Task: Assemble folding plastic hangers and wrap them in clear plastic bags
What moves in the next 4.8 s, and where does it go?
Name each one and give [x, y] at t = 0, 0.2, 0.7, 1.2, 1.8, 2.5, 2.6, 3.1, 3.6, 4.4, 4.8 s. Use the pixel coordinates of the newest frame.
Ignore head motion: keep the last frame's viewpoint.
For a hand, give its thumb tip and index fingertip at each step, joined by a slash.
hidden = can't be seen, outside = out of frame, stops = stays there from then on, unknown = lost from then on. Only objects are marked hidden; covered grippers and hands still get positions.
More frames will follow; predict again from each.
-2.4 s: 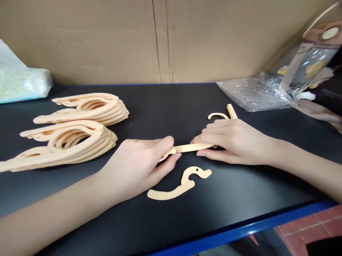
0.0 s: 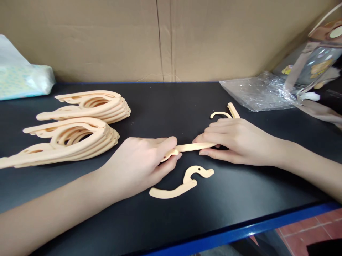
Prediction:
peach plastic hanger arm: [169, 155] [169, 155] [163, 148] [163, 150] [163, 151] stops
left hand: [172, 152]/[163, 161] [173, 152]/[163, 161] [178, 149]/[157, 155] [178, 151]/[158, 157] stops

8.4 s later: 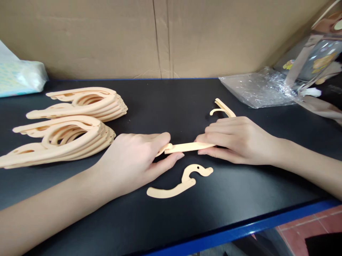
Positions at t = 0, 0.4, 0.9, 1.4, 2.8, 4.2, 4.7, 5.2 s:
peach plastic hanger arm: [161, 151] [161, 152] [162, 150] [162, 150] [164, 153] [171, 158] [169, 156] [168, 154]
left hand: [176, 152]/[155, 158] [177, 153]/[155, 159] [177, 152]/[157, 158] [180, 154]/[156, 158] [181, 157]/[156, 160] [183, 157]/[153, 169] [173, 147]/[160, 158] [182, 159]/[163, 160]
right hand: [201, 152]/[199, 146] [202, 153]/[199, 146] [200, 148]/[200, 145] [201, 150]/[198, 144] [201, 151]/[198, 144] [205, 146]/[198, 145] [201, 151]/[197, 148] [201, 154]/[197, 149]

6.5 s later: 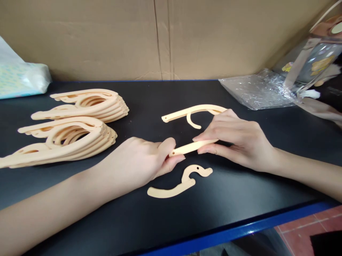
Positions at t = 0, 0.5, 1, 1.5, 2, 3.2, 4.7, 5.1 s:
peach plastic hanger body with hook: [204, 143] [205, 143] [207, 145] [214, 138] [213, 128] [187, 127] [190, 135] [185, 138]
peach plastic hanger arm: hidden hidden hidden [123, 139] [164, 123] hidden hidden [160, 121]
peach plastic hanger arm: [182, 187] [182, 187] [182, 187] [182, 187] [182, 187] [182, 187] [207, 185] [238, 163]
left hand: [183, 155]/[163, 164] [183, 155]/[181, 138] [180, 162]/[179, 158] [159, 169]/[176, 172] [169, 147]/[182, 151] [162, 161]/[191, 141] [169, 148]/[188, 141] [163, 147]/[186, 150]
right hand: [199, 151]/[196, 146] [200, 154]/[199, 151] [200, 157]/[201, 153] [211, 157]/[203, 137] [207, 145]/[209, 131] [208, 140]/[203, 135] [202, 166]/[196, 168] [208, 143]/[203, 150]

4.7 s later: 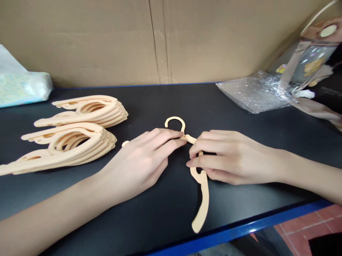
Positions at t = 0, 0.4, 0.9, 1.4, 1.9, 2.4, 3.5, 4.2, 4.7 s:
peach plastic hanger body with hook: [188, 138] [183, 141] [173, 134] [161, 139] [133, 144] [178, 154] [126, 148] [126, 147] [128, 143]
peach plastic hanger arm: hidden [159, 125] [156, 127] [154, 124] [152, 126] [151, 125] [131, 120] [134, 118] [140, 116]
peach plastic hanger arm: [204, 186] [234, 164] [212, 139] [216, 139] [220, 139] [213, 130] [202, 140] [208, 152] [203, 165]
left hand: [167, 151]/[186, 144] [162, 151]/[184, 152] [182, 169]/[183, 159] [173, 155]/[182, 140] [169, 159]/[192, 154] [175, 157]/[184, 151] [183, 168]/[187, 163] [185, 164]/[186, 160] [181, 156]/[182, 156]
right hand: [199, 167]/[194, 170] [205, 145]/[201, 152] [205, 140]/[192, 139] [206, 140]/[194, 145] [202, 142]/[200, 140] [213, 136]/[198, 132] [209, 141]/[182, 130] [196, 154]/[188, 152] [193, 162]/[194, 166]

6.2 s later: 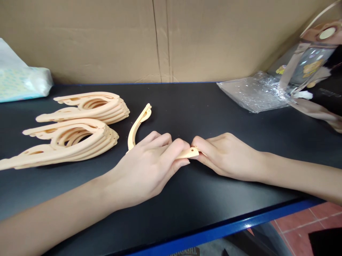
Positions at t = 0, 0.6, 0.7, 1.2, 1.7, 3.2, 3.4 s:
peach plastic hanger body with hook: [131, 144] [136, 142] [136, 142] [136, 141] [125, 147] [158, 169] [158, 171]
peach plastic hanger arm: [146, 114] [152, 114] [153, 114] [158, 116] [132, 121] [155, 134] [153, 131]
peach plastic hanger arm: hidden hidden hidden hidden [209, 160] [185, 140] [187, 147]
left hand: [185, 157]/[183, 158] [189, 162]/[186, 161] [188, 163]/[186, 162] [189, 160]/[189, 166] [185, 152]/[181, 155] [160, 132]/[169, 134] [159, 132]/[167, 122]
right hand: [192, 152]/[200, 158] [195, 154]/[181, 134] [198, 152]/[180, 132] [204, 152]/[174, 137] [197, 174]/[186, 150] [206, 142]/[195, 145] [212, 153]/[195, 156]

